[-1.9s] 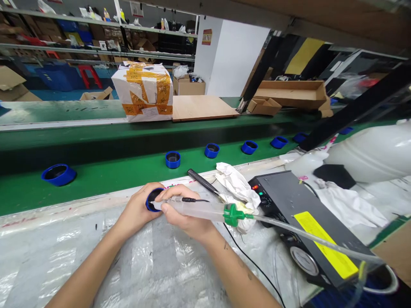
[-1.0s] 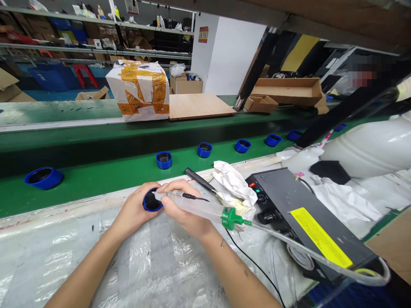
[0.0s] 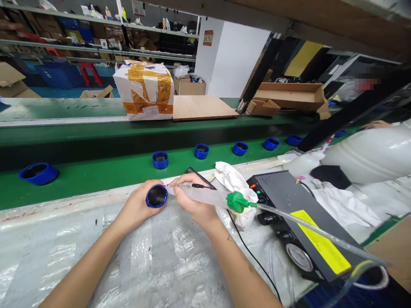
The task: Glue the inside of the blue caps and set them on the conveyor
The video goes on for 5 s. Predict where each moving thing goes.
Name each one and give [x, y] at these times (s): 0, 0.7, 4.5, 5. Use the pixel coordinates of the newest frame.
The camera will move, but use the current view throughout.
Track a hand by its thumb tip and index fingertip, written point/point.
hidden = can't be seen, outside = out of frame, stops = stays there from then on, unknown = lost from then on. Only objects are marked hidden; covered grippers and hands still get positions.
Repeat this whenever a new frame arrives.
clear glue syringe with green collar: [207, 197] [207, 188] [230, 176] [230, 176]
blue cap with black interior: [157, 196] [156, 196] [50, 172] [50, 172]
right hand: [173, 188]/[174, 185] [177, 182]/[181, 178] [222, 163]/[222, 164] [222, 163]/[222, 164]

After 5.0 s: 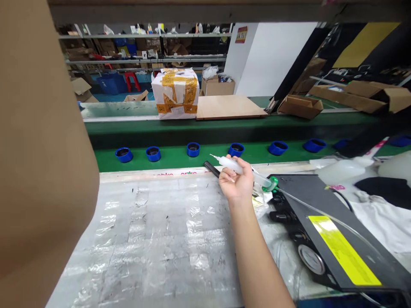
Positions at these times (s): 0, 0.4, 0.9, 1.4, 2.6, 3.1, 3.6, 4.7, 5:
clear glue syringe with green collar: [244, 171] [246, 172] [249, 173] [243, 171] [224, 183] [221, 181] [219, 182] [211, 183] [210, 183]
blue cap with black interior: [193, 150] [193, 150] [189, 147] [180, 178] stops
right hand: [237, 159]/[238, 160] [238, 159]/[238, 159] [243, 160]/[241, 159] [229, 160]/[228, 160] [199, 174]/[199, 172] [198, 175]/[197, 175] [195, 177]/[195, 177] [188, 176]/[188, 176] [188, 177]/[187, 176]

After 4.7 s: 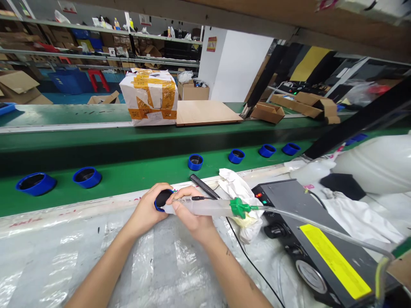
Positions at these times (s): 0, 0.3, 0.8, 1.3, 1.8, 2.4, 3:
clear glue syringe with green collar: [202, 207] [201, 207] [202, 208] [202, 207] [205, 204] [212, 202] [211, 205]
right hand: [173, 202]/[173, 201] [173, 201]/[171, 200] [172, 200]/[172, 197] [172, 199]/[174, 196] [177, 193]/[179, 191] [184, 188]/[187, 188] [185, 191]/[184, 191]

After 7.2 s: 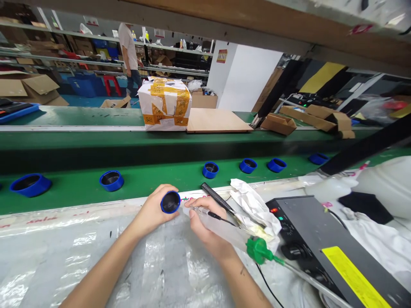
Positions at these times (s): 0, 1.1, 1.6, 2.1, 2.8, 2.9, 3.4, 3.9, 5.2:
clear glue syringe with green collar: [222, 228] [216, 232] [212, 235] [211, 233] [211, 234] [212, 233] [211, 230] [216, 227] [220, 226]
right hand: [190, 209]/[190, 208] [184, 217]/[183, 215] [179, 221]/[179, 217] [178, 218]/[180, 215] [178, 216]/[180, 211] [179, 215]/[182, 209] [180, 214]/[182, 208] [186, 208]/[189, 202] [191, 206]/[191, 203]

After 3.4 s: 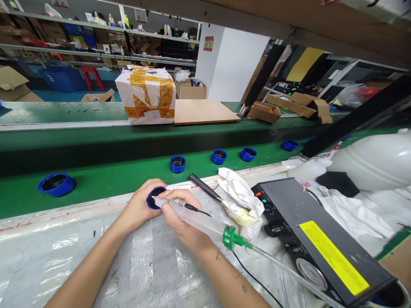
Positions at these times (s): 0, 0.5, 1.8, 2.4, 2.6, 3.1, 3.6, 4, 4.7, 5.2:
clear glue syringe with green collar: [195, 219] [200, 216] [204, 214] [209, 210] [202, 210] [200, 211] [207, 207] [216, 202] [219, 199] [212, 203]
blue cap with black interior: [156, 198] [157, 198] [158, 197] [159, 202] [158, 204] [158, 204] [154, 195] [106, 175] [86, 179] [86, 179]
blue cap with black interior: [178, 163] [178, 163] [178, 163] [178, 163] [178, 163] [178, 163] [178, 163] [178, 163] [161, 194] [152, 201]
left hand: [166, 203]/[166, 189] [167, 202]/[167, 188] [165, 201]/[165, 185] [169, 209]/[167, 191] [170, 210]/[168, 192] [171, 210]/[169, 192] [165, 200]/[160, 184] [119, 173]/[102, 164] [163, 197]/[159, 183] [166, 204]/[166, 191]
right hand: [163, 206]/[165, 201] [170, 200]/[172, 194] [176, 197]/[175, 195] [177, 196]/[179, 192] [171, 199]/[174, 194] [170, 198]/[173, 193] [179, 190]/[182, 189] [189, 186]/[191, 184] [193, 184]/[195, 182] [182, 191]/[185, 191]

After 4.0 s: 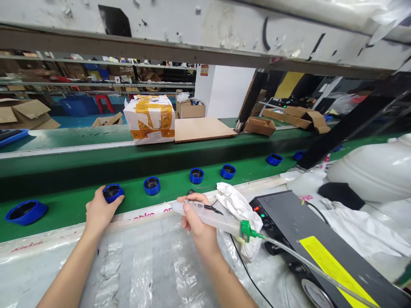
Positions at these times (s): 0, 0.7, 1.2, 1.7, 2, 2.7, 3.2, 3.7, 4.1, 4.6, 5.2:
clear glue syringe with green collar: [211, 218] [214, 215] [208, 219] [208, 219] [206, 219] [202, 222] [198, 228] [195, 232] [195, 231] [197, 228] [201, 224]
blue cap with black interior: [112, 193] [97, 198] stops
blue cap with black interior: [152, 185] [159, 210] [154, 217] [155, 217] [155, 217] [154, 218] stops
left hand: [124, 191]/[109, 183] [164, 214]/[160, 200] [167, 221]/[166, 208] [167, 222]/[167, 208] [167, 222]/[166, 209] [164, 224]/[167, 209] [165, 225]/[169, 209] stops
right hand: [185, 203]/[188, 200] [189, 200]/[192, 199] [180, 208]/[183, 208] [181, 210]/[180, 211] [181, 213]/[179, 213] [175, 219]/[173, 219] [169, 223]/[167, 221] [166, 223]/[164, 220] [166, 221]/[165, 217] [168, 217]/[169, 213] [175, 211]/[176, 208]

